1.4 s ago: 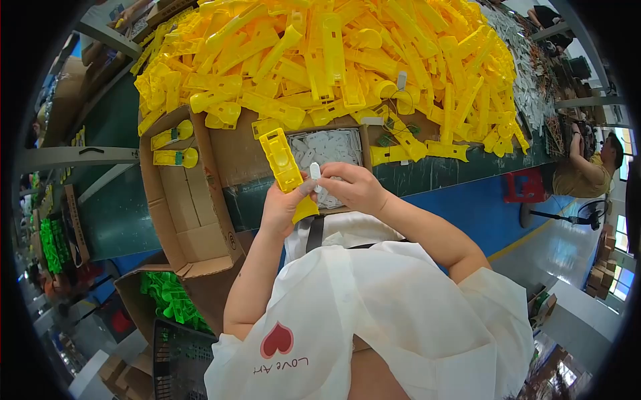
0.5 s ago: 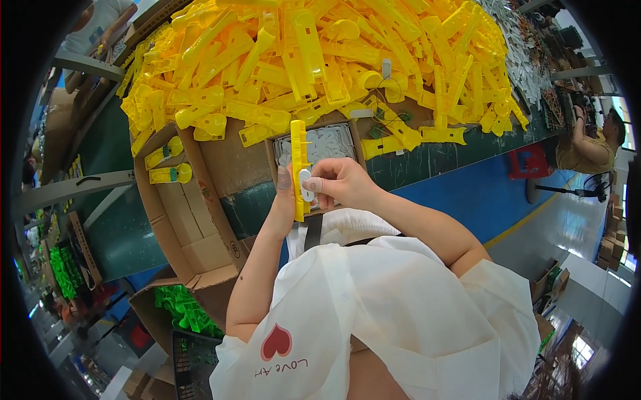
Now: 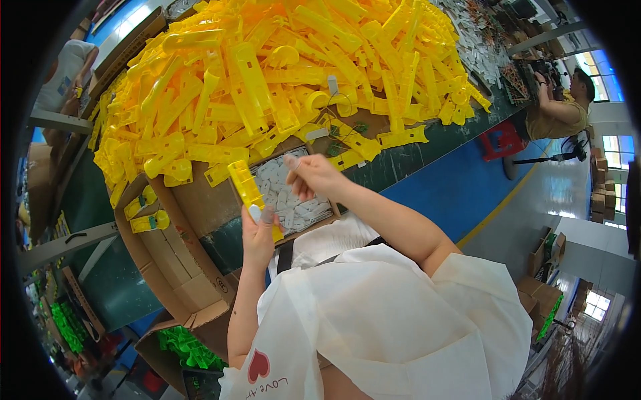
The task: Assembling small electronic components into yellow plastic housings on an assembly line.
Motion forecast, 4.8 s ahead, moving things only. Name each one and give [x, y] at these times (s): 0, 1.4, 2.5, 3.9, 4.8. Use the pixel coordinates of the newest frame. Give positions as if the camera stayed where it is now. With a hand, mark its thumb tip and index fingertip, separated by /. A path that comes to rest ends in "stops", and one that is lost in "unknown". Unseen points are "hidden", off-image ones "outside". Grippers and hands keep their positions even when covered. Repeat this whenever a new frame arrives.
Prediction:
yellow plastic housing: [251, 197] [240, 162] [258, 195] [249, 194] [241, 202]
white oval plastic piece: [255, 214] [246, 201] [252, 220] [244, 218] [241, 236]
green circuit board with wires: hidden [286, 182] [268, 222] [256, 222] [253, 236]
left hand: [266, 207]/[265, 203] [281, 191]/[262, 175] [234, 203]/[266, 187] [240, 218]/[251, 195] [256, 231]/[242, 214]
right hand: [286, 159]/[290, 183] [300, 163]/[298, 146] [277, 224]/[287, 229] [266, 231]/[269, 217] [273, 224]/[271, 215]

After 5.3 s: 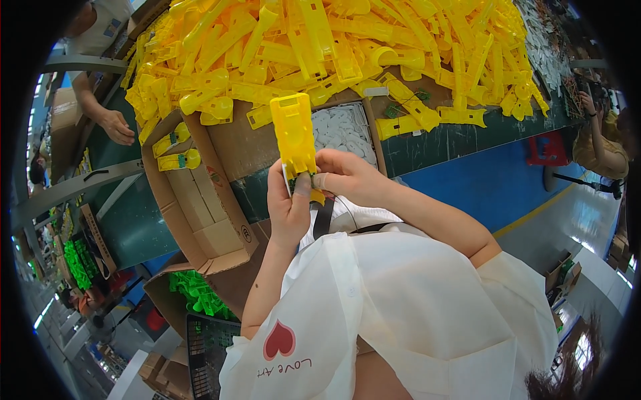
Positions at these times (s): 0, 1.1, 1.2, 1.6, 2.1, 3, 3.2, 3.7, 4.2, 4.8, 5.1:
yellow plastic housing: [296, 146] [300, 146] [300, 147] [289, 147] [294, 148] [276, 119] [268, 121] [306, 149] [323, 153] [328, 151] [330, 151]
white oval plastic piece: [286, 179] [290, 168] [290, 170] [280, 168] [286, 181] [276, 153] [267, 154] [293, 167] [303, 171] stops
green circuit board with wires: [299, 183] [305, 170] [305, 170] [295, 169] [302, 183] [285, 153] [279, 154] [304, 176] [316, 182] stops
left hand: [304, 177]/[297, 159] [285, 169]/[300, 148] [280, 168]/[300, 150] [268, 169]/[292, 150] [309, 182]/[307, 161] [279, 168]/[264, 125] [278, 170]/[264, 130] [305, 185]/[308, 152] [314, 198]/[322, 158] [316, 198]/[332, 166] [322, 199]/[332, 167]
right hand: [316, 181]/[305, 172] [314, 179]/[313, 155] [314, 184]/[315, 162] [319, 170]/[314, 149] [320, 179]/[314, 161] [375, 167]/[373, 152] [378, 168]/[373, 152] [342, 106]/[328, 96] [351, 103]/[343, 92] [338, 144]/[325, 137] [348, 142]/[326, 134]

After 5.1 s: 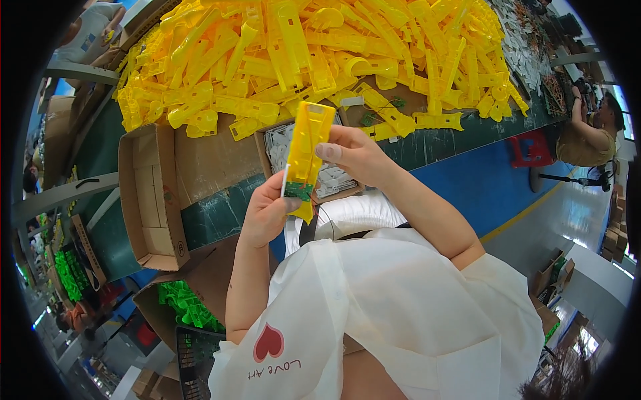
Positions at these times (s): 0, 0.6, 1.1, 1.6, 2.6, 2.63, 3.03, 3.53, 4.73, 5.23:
yellow plastic housing: [306, 158] [289, 140] [271, 139] [243, 118] [175, 173] [182, 173] [198, 171] [286, 154] [162, 149] [162, 149]
white oval plastic piece: [284, 181] [276, 160] [264, 154] [228, 138] [178, 185] [185, 185] [203, 192] [281, 182] hidden hidden
green circuit board with wires: [297, 191] [289, 164] [273, 159] [243, 138] [187, 180] [194, 179] [217, 183] [298, 180] [166, 144] [166, 144]
shallow cardboard tray: [152, 198] [152, 198] [152, 198] [152, 198] [168, 199] [174, 199] [193, 210] [193, 210] [194, 199] [188, 201]
yellow plastic housing: [246, 108] [246, 108] [246, 108] [246, 108] [246, 108] [246, 108] [246, 108] [246, 108] [246, 108] [228, 151]
left hand: [299, 205]/[309, 173] [261, 158]/[293, 147] [252, 160]/[277, 145] [215, 139]/[242, 121] [189, 180]/[183, 179] [195, 179]/[189, 178] [219, 185]/[213, 166] [277, 192]/[291, 168] [210, 169]/[201, 151] [246, 160]/[243, 144]
right hand: [320, 148]/[301, 142] [297, 176]/[297, 148] [280, 169]/[282, 151] [257, 154]/[259, 126] [306, 188]/[304, 177] [309, 187]/[307, 176] [302, 185]/[294, 170] [311, 182]/[301, 169] [280, 110]/[281, 105] [307, 133]/[307, 129]

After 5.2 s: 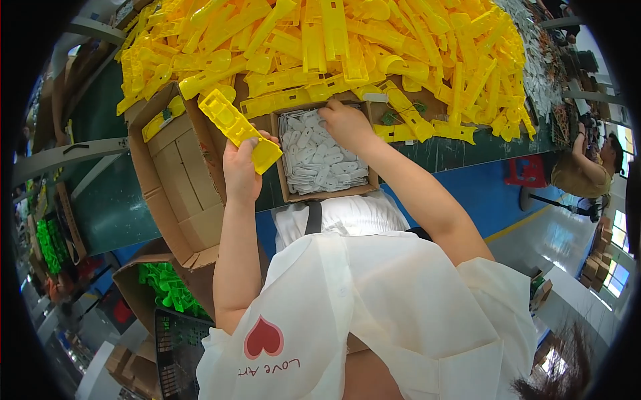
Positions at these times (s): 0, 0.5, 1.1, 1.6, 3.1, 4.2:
yellow plastic housing: [238, 130] [290, 129] [314, 135] [310, 130] [303, 83] [308, 105]
white oval plastic piece: hidden [324, 151] [318, 150] [310, 148] [291, 127] [295, 131]
green circuit board with wires: [419, 107] [419, 107] [419, 107] [419, 107] [334, 115] [303, 140]
left hand: [258, 142]/[256, 124] [318, 148]/[303, 128] [286, 133]/[322, 132] [310, 138]/[315, 132] [328, 112]/[318, 100] [293, 131]/[308, 108]
right hand: [322, 122]/[323, 117] [328, 145]/[322, 156] [323, 155]/[325, 159] [320, 141]/[321, 156] [341, 119]/[354, 122] [318, 138]/[329, 145]

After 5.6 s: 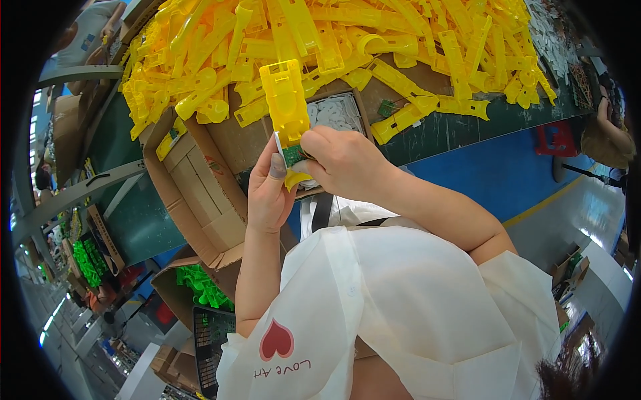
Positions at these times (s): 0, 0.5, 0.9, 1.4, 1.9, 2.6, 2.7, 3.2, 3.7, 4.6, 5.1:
yellow plastic housing: [288, 120] [285, 116] [274, 106] [282, 114] [303, 117] [282, 123] [278, 125] [261, 112] [226, 99] [290, 148] [306, 149]
white oval plastic piece: [278, 146] [278, 146] [268, 145] [272, 155] [287, 151] [276, 147] [273, 151] [249, 136] [220, 123] [278, 155] [288, 165]
green circuit board with wires: [293, 155] [293, 150] [285, 147] [290, 155] [303, 156] [292, 151] [290, 154] [267, 139] [240, 123] [286, 172] [299, 175]
left hand: [273, 157]/[286, 129] [273, 151]/[287, 121] [288, 148]/[277, 116] [291, 154]/[274, 123] [299, 154]/[289, 124] [276, 152]/[287, 121] [265, 154]/[284, 123] [238, 138]/[266, 112] [208, 128]/[228, 95] [266, 157]/[292, 143] [277, 161]/[307, 151]
right hand: [302, 168]/[314, 157] [307, 163]/[308, 146] [311, 160]/[307, 140] [310, 151]/[312, 151] [318, 156]/[303, 139] [310, 156]/[308, 124] [305, 164]/[302, 137] [323, 160]/[305, 129] [299, 169]/[287, 149] [319, 79]/[306, 66] [325, 122]/[315, 113]

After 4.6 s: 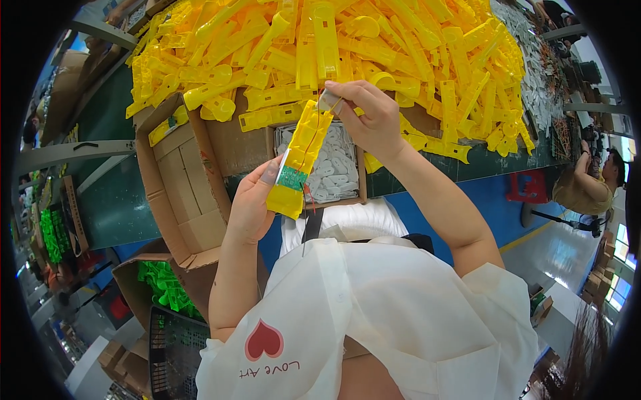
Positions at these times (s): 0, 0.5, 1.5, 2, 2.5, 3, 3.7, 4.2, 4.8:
yellow plastic housing: [301, 158] [312, 162] [181, 166] [172, 134] stops
white oval plastic piece: [281, 164] [289, 175] [180, 171] hidden hidden hidden hidden hidden hidden
green circuit board with wires: [291, 179] [302, 185] [185, 165] [174, 136] stops
green circuit board with wires: [384, 141] [384, 141] [384, 141] [384, 141] [438, 79] [477, 64] [359, 108] stops
yellow plastic housing: [411, 133] [411, 133] [411, 133] [411, 133] [411, 133] [398, 98] [264, 172] [296, 192] [332, 162]
white oval plastic piece: hidden hidden hidden hidden hidden hidden hidden [336, 164] [378, 171]
left hand: [271, 162]/[295, 155] [281, 168]/[308, 165] [172, 165]/[181, 159] [169, 138]/[172, 141] [369, 130]/[363, 130] [381, 119]/[386, 90] [272, 187]/[280, 165] [305, 194]/[311, 179] [340, 187]/[361, 169]
right hand: [335, 101]/[327, 88] [327, 142]/[319, 133] [351, 153]/[349, 147] [405, 151]/[402, 141] [437, 91]/[433, 92] [477, 80]/[470, 80] [341, 162]/[342, 162] [347, 174]/[344, 170] [377, 165]/[371, 160]

